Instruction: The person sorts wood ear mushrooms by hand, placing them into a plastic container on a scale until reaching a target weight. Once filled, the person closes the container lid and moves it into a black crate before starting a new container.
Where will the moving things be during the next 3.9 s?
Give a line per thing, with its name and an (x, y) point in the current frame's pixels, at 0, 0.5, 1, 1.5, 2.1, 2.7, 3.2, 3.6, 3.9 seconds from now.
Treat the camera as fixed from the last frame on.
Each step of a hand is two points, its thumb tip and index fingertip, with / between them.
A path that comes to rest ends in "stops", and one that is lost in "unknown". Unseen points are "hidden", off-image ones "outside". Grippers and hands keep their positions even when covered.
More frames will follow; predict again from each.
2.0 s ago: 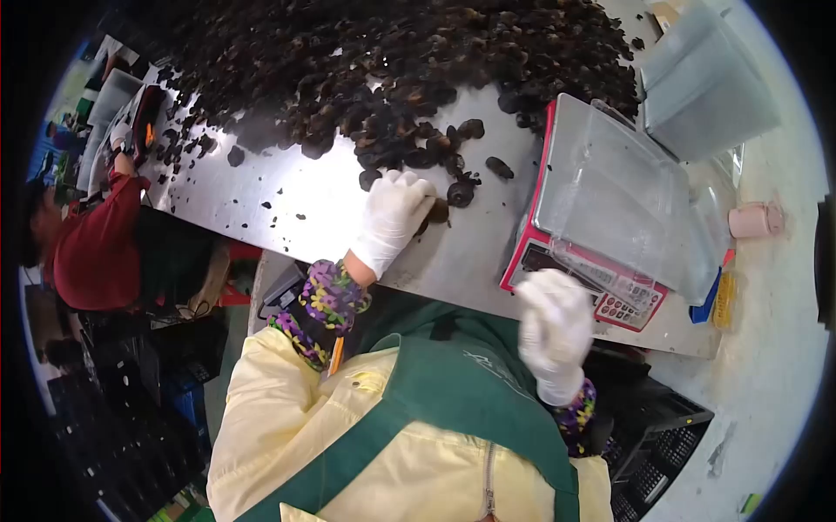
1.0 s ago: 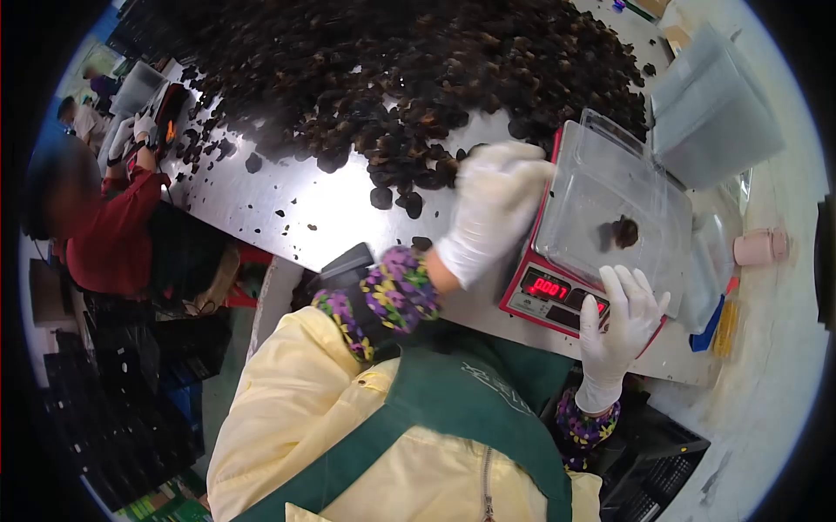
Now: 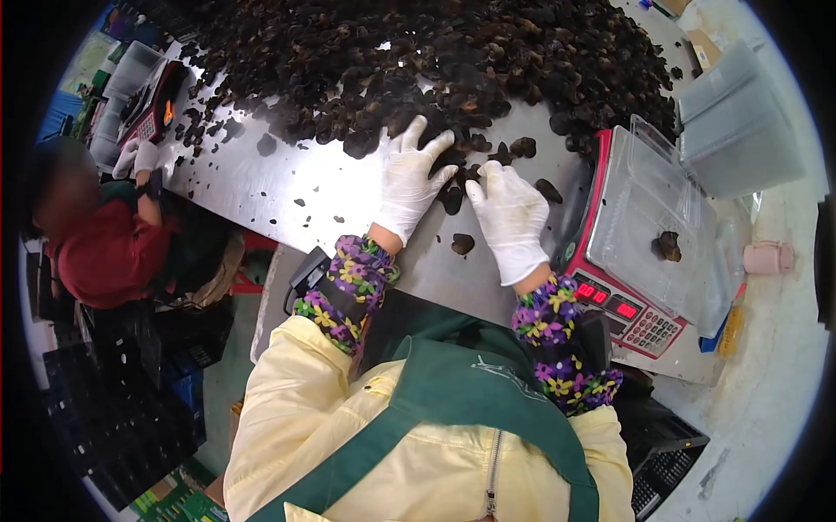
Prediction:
dark wood ear mushroom: (478, 175) (608, 221) hidden hidden hidden hidden hidden hidden hidden
handful of wood ear mushrooms: (425, 150) (435, 173) (670, 268) (650, 249) (650, 249) (650, 249) hidden hidden hidden
dark wood ear mushroom: hidden (453, 203) (453, 203) (453, 203) (512, 228) hidden hidden hidden hidden
small bunch of wood ear mushrooms: hidden hidden (415, 220) (413, 216) (457, 193) (508, 182) (651, 253) hidden hidden
left hand: (449, 167)/(445, 126) (435, 161)/(444, 153) (679, 262)/(688, 249) (415, 228)/(416, 201) (461, 196)/(468, 179) (515, 188)/(517, 172) (651, 231)/(669, 203) (548, 206)/(550, 196) (497, 114)/(497, 81)
right hand: (473, 182)/(485, 177) (618, 237)/(629, 223) (695, 292)/(702, 279) (530, 277)/(528, 259) (516, 244)/(522, 236) (685, 305)/(696, 290) (688, 299)/(700, 283) (689, 304)/(696, 287) (692, 303)/(698, 289)

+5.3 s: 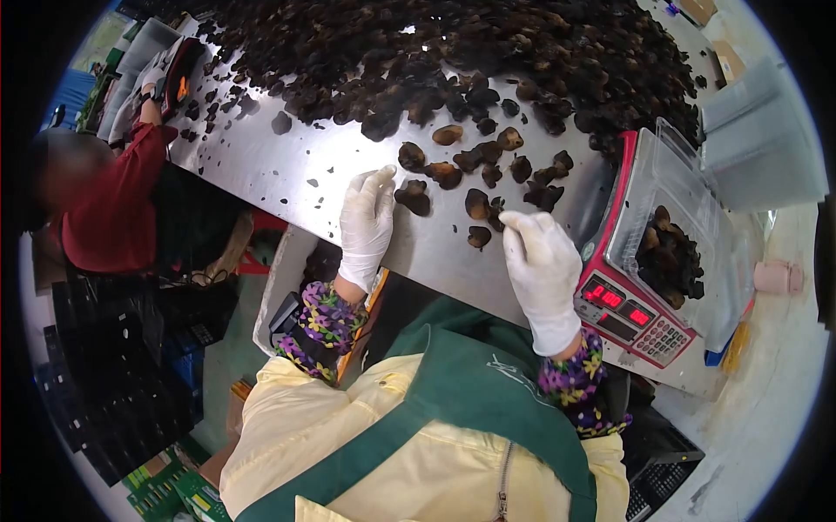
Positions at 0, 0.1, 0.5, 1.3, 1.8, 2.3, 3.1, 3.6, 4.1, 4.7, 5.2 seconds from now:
dark wood ear mushroom: (481, 205) (480, 203) (498, 208) hidden hidden hidden hidden hidden hidden hidden hidden
small bunch of wood ear mushrooms: (413, 197) (413, 197) (399, 173) (448, 164) (685, 257) (665, 211) (665, 211) (665, 211) hidden hidden hidden
small bunch of wood ear mushrooms: hidden hidden hidden hidden hidden hidden (461, 109) (493, 80) (696, 219) (692, 195) (692, 195)
small bunch of wood ear mushrooms: hidden hidden hidden hidden hidden hidden hidden hidden hidden (420, 94) (394, 105)
left hand: (393, 191)/(393, 171) (396, 192)/(391, 170) (401, 169)/(402, 144) (467, 168)/(466, 153) (697, 279)/(711, 251) (491, 149)/(480, 135) (495, 115)/(489, 115) (537, 79)/(530, 86) (703, 266)/(721, 242) (428, 95)/(431, 75) (422, 65)/(423, 69)
right hand: (515, 230)/(511, 218) (492, 210)/(495, 196) (499, 212)/(501, 202) (702, 311)/(715, 295) (707, 330)/(716, 317) (699, 338)/(705, 326) (683, 329)/(689, 316) (691, 333)/(698, 320) (703, 334)/(710, 319) (670, 307)/(674, 291) (672, 313)/(677, 297)

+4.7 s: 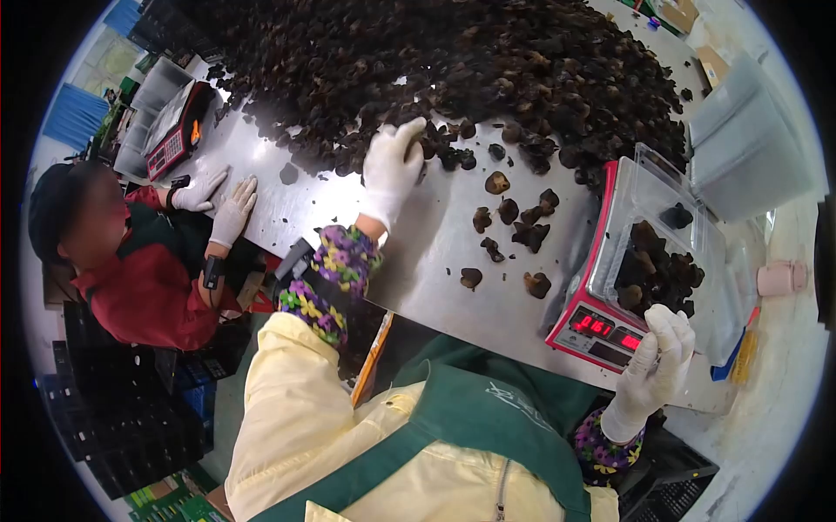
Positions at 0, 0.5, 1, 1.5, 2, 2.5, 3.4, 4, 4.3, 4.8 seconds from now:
clear plastic clamshell container: (656, 244) (656, 244) (656, 244) (656, 244) (656, 244) (656, 244) (656, 244) (657, 247) (667, 265) (659, 276)
small bunch of wood ear mushrooms: (675, 217) (675, 217) (675, 217) (675, 217) (713, 210) (693, 314) hidden hidden hidden hidden
small bunch of wood ear mushrooms: (411, 146) (388, 158) (621, 232) (649, 278) hidden hidden hidden hidden hidden hidden
left hand: (418, 146)/(419, 128) (409, 119)/(412, 123) (639, 248)/(644, 237) (636, 271)/(649, 230) (644, 300)/(669, 272) (647, 307)/(688, 279) (535, 245)/(536, 229) (616, 280)/(602, 227) (617, 264)/(608, 233) (604, 296)/(610, 275)
right hand: (647, 330)/(650, 314) (651, 335)/(654, 320) (703, 348)/(712, 341) (715, 243)/(717, 228) (707, 218)/(712, 211) (689, 328)/(699, 312) (697, 358)/(702, 349) (728, 236)/(709, 223) (745, 272)/(727, 257) (680, 335)/(677, 328)

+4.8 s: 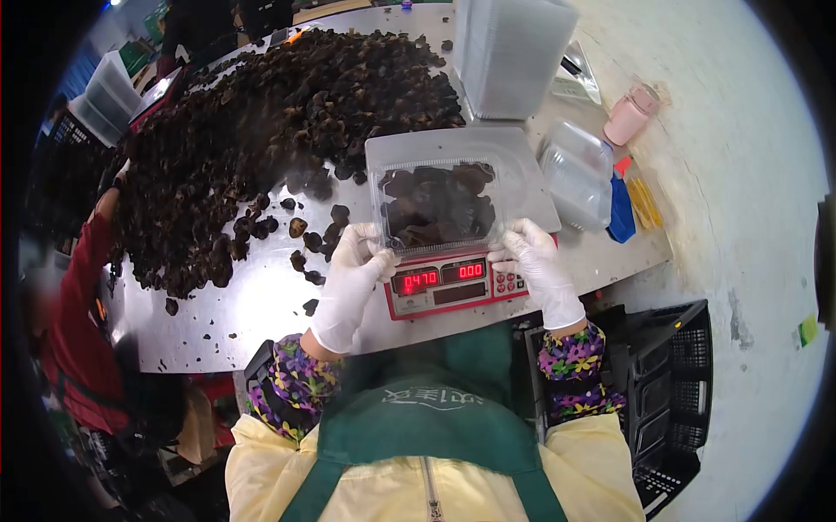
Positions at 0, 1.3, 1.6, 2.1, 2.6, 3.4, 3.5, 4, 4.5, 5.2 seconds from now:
clear plastic clamshell container: (438, 202) (620, 447) hidden hidden hidden hidden hidden hidden hidden hidden
clear plastic clamshell container: (576, 174) (576, 174) (576, 174) (576, 174) (553, 169) (414, 191) stops
small bunch of wood ear mushrooms: hidden hidden hidden (296, 227) (296, 227) (298, 229) (291, 233) (291, 239) (288, 239) (420, 209)
left hand: (386, 252)/(382, 234) (276, 258)/(269, 244) (263, 296)/(257, 284) (248, 333)/(241, 323) (292, 267)/(286, 263) (304, 229)/(298, 220) (299, 233)/(294, 230) (303, 231)/(295, 232) (277, 225)/(288, 226) (347, 221)/(341, 207)
right hand: (504, 231)/(501, 228) (628, 458)/(624, 467) (687, 307)/(687, 300) (593, 210)/(598, 200) (600, 215)/(596, 208) (481, 254)/(477, 233) (485, 256)/(480, 235) (496, 258)/(489, 242) (487, 257)/(482, 239) (468, 259)/(459, 241)

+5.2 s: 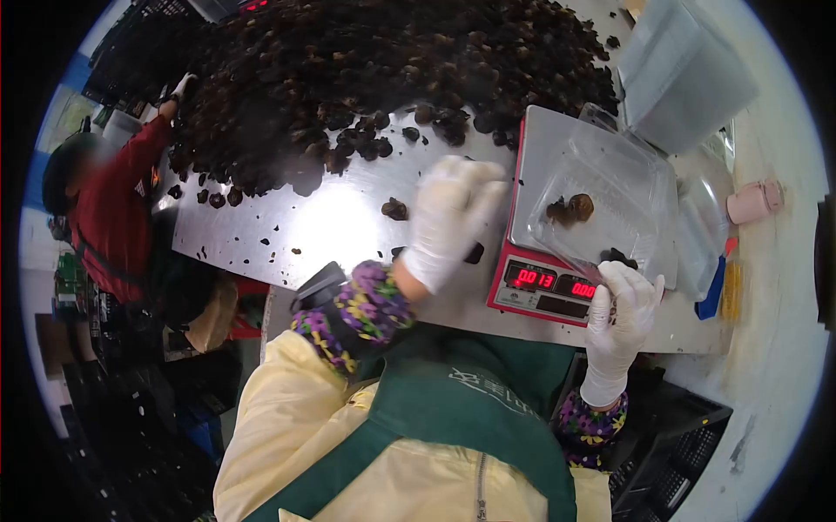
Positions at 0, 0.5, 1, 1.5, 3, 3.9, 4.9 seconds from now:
small bunch of wood ear mushrooms: (395, 209) (417, 191) (450, 176) (467, 175) (552, 225) hidden hidden
brown wood ear mushroom: hidden hidden hidden hidden (386, 210) (576, 191) (622, 221)
left hand: (493, 188)/(494, 170) (410, 194)/(406, 196) (451, 181)/(440, 178) (469, 186)/(465, 170) (531, 244)/(538, 197) (557, 201)/(564, 168) (401, 226)/(391, 228)
right hand: (600, 287)/(604, 267) (618, 287)/(618, 270) (627, 294)/(628, 280) (633, 299)/(635, 285) (622, 301)/(621, 284) (599, 286)/(596, 273) (518, 310)/(510, 298)

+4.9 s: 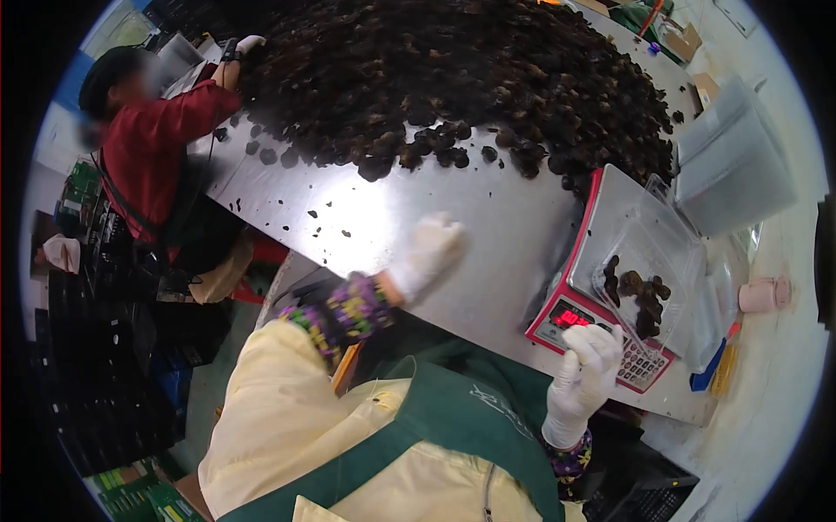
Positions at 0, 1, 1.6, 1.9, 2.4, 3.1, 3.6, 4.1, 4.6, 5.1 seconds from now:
large clump of wood ear mushrooms: hidden (504, 69) (521, 162) (499, 190) (479, 218) stops
left hand: (462, 240)/(452, 239) (532, 60)/(515, 30) (543, 145)/(542, 132) (510, 168)/(506, 153) (419, 112)/(409, 94) (452, 239)/(457, 225) (415, 253)/(412, 234) (420, 260)/(419, 239) (419, 256)/(415, 238) (418, 253)/(412, 238)
right hand: (570, 347)/(568, 335) (450, 336)/(460, 292) (450, 336)/(458, 293) (452, 335)/(459, 293) (453, 333)/(461, 293) (453, 331)/(462, 293) (454, 325)/(466, 291) (480, 316)/(490, 287) (485, 309)/(494, 284) (478, 312)/(486, 285)

